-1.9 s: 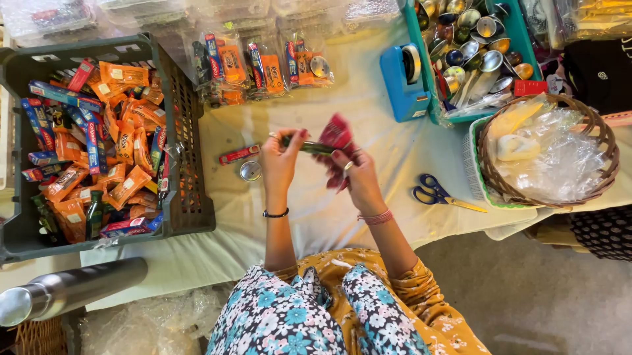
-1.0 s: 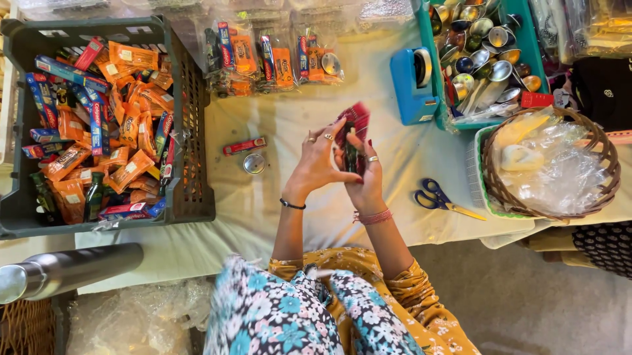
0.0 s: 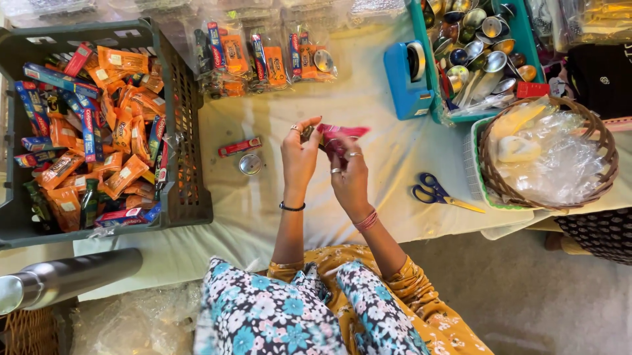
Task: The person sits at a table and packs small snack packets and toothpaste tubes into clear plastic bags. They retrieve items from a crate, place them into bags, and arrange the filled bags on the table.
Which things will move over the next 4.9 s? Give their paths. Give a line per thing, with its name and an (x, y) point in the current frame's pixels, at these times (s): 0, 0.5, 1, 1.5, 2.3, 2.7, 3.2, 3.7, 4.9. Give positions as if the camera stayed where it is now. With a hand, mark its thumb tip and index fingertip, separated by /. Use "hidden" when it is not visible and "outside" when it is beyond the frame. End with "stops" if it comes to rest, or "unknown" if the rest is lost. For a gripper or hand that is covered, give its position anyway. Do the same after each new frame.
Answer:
small dark green bottle: (312, 133) (328, 143) (347, 151) (361, 156) (336, 135) (331, 158) (310, 143) (327, 142) (298, 173)
red patterned cloth: (341, 136) (335, 142) (368, 142) (369, 139) (349, 146) (329, 167) (331, 150) (350, 160) (367, 165)
left hand: (317, 129)/(318, 119) (322, 131)/(321, 120) (342, 163)/(334, 151) (362, 182)/(345, 161) (341, 161)/(322, 147) (323, 137)/(332, 126) (304, 123)/(297, 115) (317, 131)/(310, 126) (313, 176)/(289, 152)
right hand: (336, 153)/(338, 131) (330, 154)/(332, 140) (384, 133)/(367, 138) (381, 138)/(362, 140) (349, 152)/(337, 156) (343, 152)/(330, 172) (324, 161)/(328, 158) (352, 151)/(347, 170) (573, 178)/(574, 178)

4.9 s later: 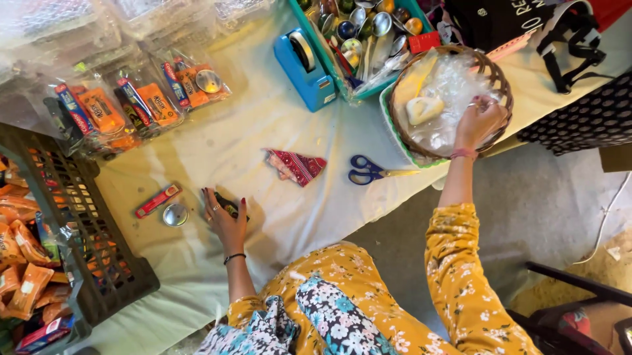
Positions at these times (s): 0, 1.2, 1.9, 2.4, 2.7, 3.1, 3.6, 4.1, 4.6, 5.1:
clear plastic bag: hidden hidden hidden (478, 92) (472, 93) (403, 128) (268, 218) (262, 217) (261, 221) (269, 203)
right hand: (476, 102)/(478, 101) (490, 102)/(515, 97) (487, 95)/(490, 97) (480, 97)/(474, 104) (485, 92)/(482, 91) (406, 128)/(404, 114) (258, 189)/(261, 185) (257, 202)/(260, 200) (257, 205)/(254, 210) (277, 179)/(272, 185)

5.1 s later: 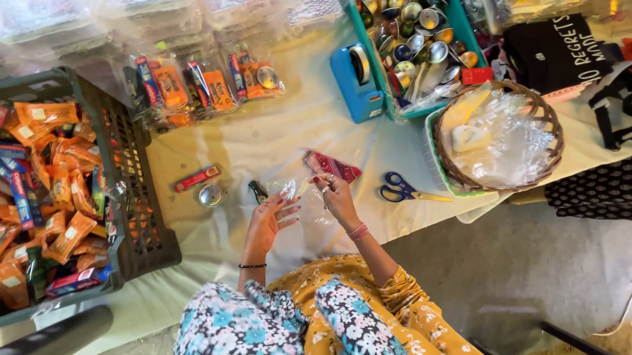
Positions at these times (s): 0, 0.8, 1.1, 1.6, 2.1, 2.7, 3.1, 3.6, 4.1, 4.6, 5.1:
small dark green bottle: (259, 192) (259, 192) (259, 192) (262, 194) (327, 150) (296, 171) (295, 185) (294, 188) (289, 195) (281, 236) (276, 221)
clear plastic bag: (304, 199) (298, 191) (286, 163) (241, 214) (281, 210) (288, 213) (294, 218) (301, 220) (301, 225) (295, 230) (282, 216)
left hand: (278, 202)/(285, 191) (241, 193)/(267, 180) (262, 197)/(267, 181) (218, 207)/(219, 203) (266, 200)/(260, 195) (279, 202)/(272, 198) (276, 202)/(283, 200) (291, 211)/(288, 194) (291, 212)/(284, 191) (289, 210)/(285, 191) (283, 209)/(288, 209)
right hand: (318, 178)/(311, 183) (318, 172)/(315, 166) (307, 188)/(309, 175) (266, 214)/(269, 198) (322, 166)/(320, 163) (296, 181)/(294, 172) (295, 194)/(296, 171) (295, 187)/(295, 163) (296, 190)/(294, 171) (279, 206)/(279, 206) (260, 175)/(264, 169)

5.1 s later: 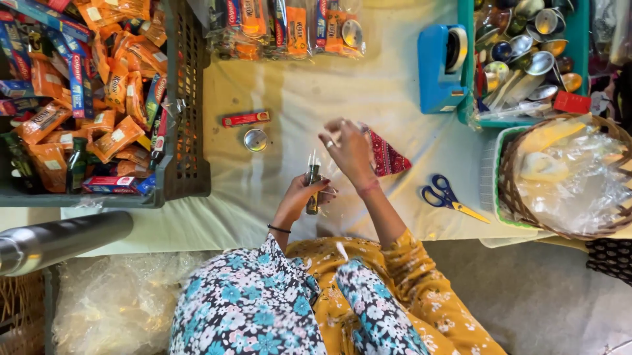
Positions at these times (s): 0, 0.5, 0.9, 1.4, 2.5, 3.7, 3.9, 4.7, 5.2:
small dark green bottle: (312, 189) (302, 181) (300, 187) (309, 182) (314, 196) (308, 197) (311, 198) (302, 192) (273, 187)
small red and blue toothpaste box: (246, 118) (247, 116) (345, 127) (368, 151) (353, 165) (341, 175) (342, 174) (315, 191) (288, 186)
small round silver tin: (255, 139) (255, 139) (255, 139) (255, 139) (255, 139) (255, 139) (255, 139) (255, 139) (260, 151)
clear plastic bag: (321, 187) (312, 193) (317, 185) (321, 183) (326, 195) (321, 197) (329, 196) (318, 185) (295, 180)
left hand: (324, 181)/(329, 182) (315, 184)/(318, 182) (313, 184)/(316, 182) (325, 191)/(321, 189) (331, 197)/(334, 188) (321, 184)/(326, 179) (318, 181)/(327, 179) (315, 182)/(319, 172) (288, 179)/(289, 172)
right hand: (317, 139)/(323, 135) (267, 131)/(258, 123) (350, 145)/(348, 134) (356, 159)/(384, 128) (354, 167)/(362, 137) (348, 169)/(349, 149) (351, 164)/(351, 146) (326, 138)/(318, 138) (264, 161)/(253, 144)

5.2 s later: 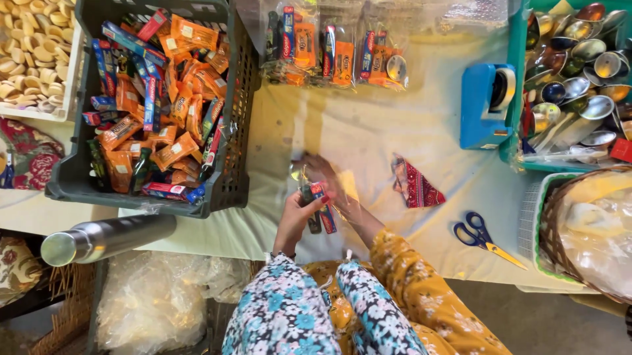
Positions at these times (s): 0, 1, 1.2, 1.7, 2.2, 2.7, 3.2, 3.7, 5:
small dark green bottle: (310, 207) (337, 210) (339, 211) (336, 215) (334, 218) (330, 216) (329, 207) stops
small red and blue toothpaste box: (324, 207) (350, 206) (352, 209) (347, 220) (346, 223) (342, 224) (342, 209) (344, 206) (343, 203)
small round silver tin: (298, 170) (370, 191) (379, 191) (374, 207) (367, 219) (362, 221) (360, 216) (355, 209) hidden
clear plastic bag: (331, 202) (351, 212) (355, 213) (354, 223) (355, 226) (350, 224) (350, 212) (347, 202) (347, 207)
left hand: (324, 201)/(326, 193) (353, 217)/(354, 204) (356, 221)/(358, 207) (355, 216)/(357, 205) (351, 217)/(353, 204) (346, 208)/(352, 200) (343, 201)/(346, 193) (342, 202)/(347, 193) (338, 209)/(343, 194)
right hand: (301, 179)/(293, 162) (373, 194)/(365, 181) (385, 192)/(380, 178) (378, 205)/(374, 191) (372, 212)/(370, 205) (367, 218)/(364, 211) (368, 209)/(362, 207) (362, 209)/(380, 174) (356, 215)/(361, 198)

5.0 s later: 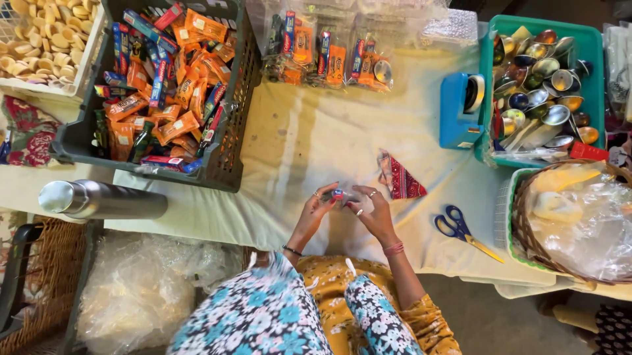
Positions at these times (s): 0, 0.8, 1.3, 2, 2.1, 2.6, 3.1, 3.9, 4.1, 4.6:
small dark green bottle: (327, 196) hidden hidden (330, 189) (329, 187) (332, 177) (336, 187) (325, 64) (333, 36) hidden
small red and blue toothpaste box: (338, 195) (334, 199) (336, 196) (340, 192) (340, 191) (341, 181) (347, 188) (336, 69) (342, 44) hidden
small round silver tin: hidden hidden hidden hidden hidden (355, 200) (365, 204) (353, 95) hidden hidden
clear plastic bag: (342, 199) (339, 203) (341, 200) (345, 194) (345, 193) (346, 182) (354, 183) (343, 68) (345, 39) (344, 43)
left hand: (333, 201)/(338, 187) (324, 199)/(331, 190) (325, 191)/(331, 188) (321, 183)/(329, 184) (320, 180)/(328, 182) (322, 178)/(326, 160) (351, 205)/(344, 178) (343, 96)/(335, 68) (345, 67)/(330, 44) (357, 73)/(354, 57)
right hand: (349, 206)/(355, 191) (354, 202)/(353, 199) (360, 203)/(359, 198) (365, 193)/(363, 190) (365, 193)/(364, 190) (360, 193)/(355, 186) (365, 191)/(364, 184) (388, 181)/(393, 173) (386, 182)/(393, 173) (383, 183)/(390, 172)

